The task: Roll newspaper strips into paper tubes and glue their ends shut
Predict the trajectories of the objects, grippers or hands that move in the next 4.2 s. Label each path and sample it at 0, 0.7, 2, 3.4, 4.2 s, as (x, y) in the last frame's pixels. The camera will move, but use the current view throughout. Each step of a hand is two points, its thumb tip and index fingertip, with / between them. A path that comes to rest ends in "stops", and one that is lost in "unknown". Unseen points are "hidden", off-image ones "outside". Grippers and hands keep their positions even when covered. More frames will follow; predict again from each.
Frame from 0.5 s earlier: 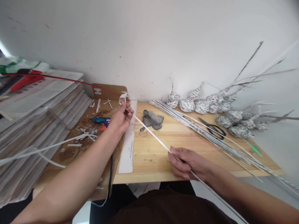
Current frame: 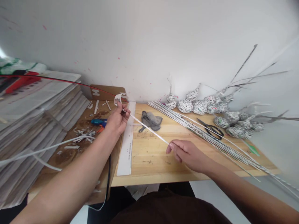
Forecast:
white rolled newspaper tube: (163, 139) (164, 145) (161, 145) (142, 124) (148, 134)
right hand: (170, 145)/(170, 155) (169, 145)/(170, 161) (165, 145)/(160, 157) (144, 127)/(145, 131) (151, 134)/(155, 145)

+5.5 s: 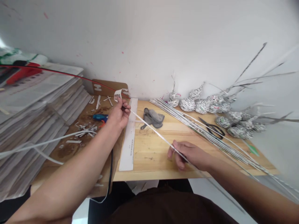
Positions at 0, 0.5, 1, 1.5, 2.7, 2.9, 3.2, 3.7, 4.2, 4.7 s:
white rolled newspaper tube: (165, 141) (162, 136) (155, 134) (150, 128) (156, 129) (158, 130) (160, 134) (167, 140) (142, 115) (139, 113)
left hand: (119, 97)/(124, 102) (122, 97)/(127, 103) (123, 98)/(127, 103) (124, 98)/(128, 103) (129, 98)/(134, 101) (130, 99)/(135, 101) (127, 98)/(131, 102) (124, 96)/(129, 100) (128, 99)/(132, 103) (129, 100)/(133, 103)
right hand: (173, 141)/(171, 156) (164, 134)/(159, 143) (154, 132)/(153, 139) (151, 130)/(152, 137) (158, 131)/(158, 139) (160, 131)/(160, 140) (162, 133)/(161, 143) (174, 142)/(177, 156) (141, 117)/(141, 123) (141, 116)/(142, 122)

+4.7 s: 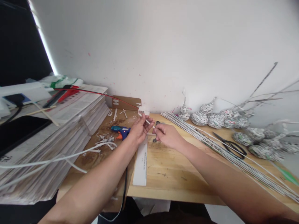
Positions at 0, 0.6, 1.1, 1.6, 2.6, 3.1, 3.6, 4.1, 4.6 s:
white rolled newspaper tube: (153, 127) (158, 125) (157, 127) (157, 126) (169, 141) (167, 180) (164, 192) (165, 199) (178, 221)
left hand: (144, 114)/(148, 117) (148, 117)/(149, 117) (148, 117)/(150, 118) (146, 116)/(148, 117) (160, 123)/(163, 125) (147, 157)/(150, 158) (148, 168)/(151, 167) (151, 180)/(150, 173) (148, 183)/(146, 177)
right hand: (155, 129)/(155, 135) (161, 128)/(161, 133) (160, 128)/(160, 135) (161, 128)/(160, 134) (167, 141)/(165, 150) (171, 187)/(171, 194) (168, 194)/(167, 208) (165, 194)/(166, 214) (158, 196)/(155, 211)

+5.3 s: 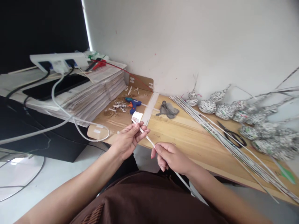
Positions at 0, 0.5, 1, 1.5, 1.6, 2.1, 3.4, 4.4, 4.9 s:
white rolled newspaper tube: (153, 145) (153, 145) (152, 143) (152, 144) (150, 142) (148, 141) (153, 140) (167, 153) (155, 147)
left hand: (139, 124)/(143, 124) (140, 124)/(144, 126) (141, 127)/(143, 126) (139, 126)/(141, 126) (139, 126)/(140, 125) (138, 126)/(141, 126) (138, 122)/(141, 123) (133, 119)/(135, 120) (142, 125)/(144, 125)
right hand: (156, 144)/(152, 157) (154, 144)/(153, 155) (154, 144)/(153, 154) (151, 146)/(154, 152) (152, 144)/(152, 154) (149, 140)/(147, 152) (155, 142)/(153, 148) (174, 162)/(175, 172) (156, 150)/(155, 157)

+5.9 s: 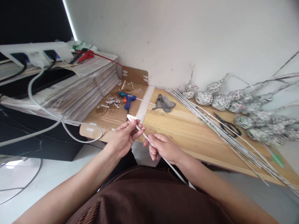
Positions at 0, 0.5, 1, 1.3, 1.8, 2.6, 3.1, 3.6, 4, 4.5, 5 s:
white rolled newspaper tube: (149, 140) (148, 140) (147, 137) (147, 138) (153, 146) (156, 147) (159, 145) (160, 146) (160, 146) (161, 146) (166, 154)
left hand: (136, 122)/(138, 122) (134, 119)/(136, 120) (134, 118)/(137, 118) (132, 118)/(134, 119) (124, 116)/(126, 116) (113, 114)/(115, 114) (112, 112)/(114, 111) (110, 110)/(112, 109) (114, 113)/(117, 113) (118, 112)/(120, 112) (115, 111)/(119, 112)
right hand: (148, 135)/(145, 146) (151, 139)/(154, 153) (150, 136)/(149, 147) (150, 134)/(148, 148) (160, 144)/(160, 161) (170, 154)/(170, 166) (174, 156)/(172, 163) (175, 156)/(170, 160) (169, 153)/(168, 158) (169, 153)/(169, 159) (176, 157)/(173, 173)

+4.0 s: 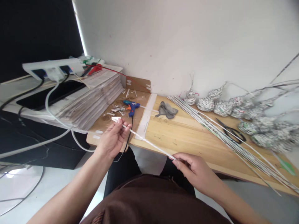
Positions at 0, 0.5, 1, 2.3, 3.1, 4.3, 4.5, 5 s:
white rolled newspaper tube: (166, 154) (166, 154) (172, 161) (160, 158) (160, 156) (151, 150) (149, 148) (148, 149)
left hand: (121, 121)/(123, 121) (124, 120)/(126, 121) (121, 120)/(125, 120) (118, 118)/(122, 119) (111, 113)/(115, 115) (123, 123)/(126, 123) stops
right hand: (175, 161)/(174, 166) (174, 161)/(175, 167) (182, 165)/(180, 181) (167, 162)/(166, 175) (175, 165)/(175, 176) (156, 149)/(155, 166) (152, 151)/(154, 160) (149, 143)/(150, 159)

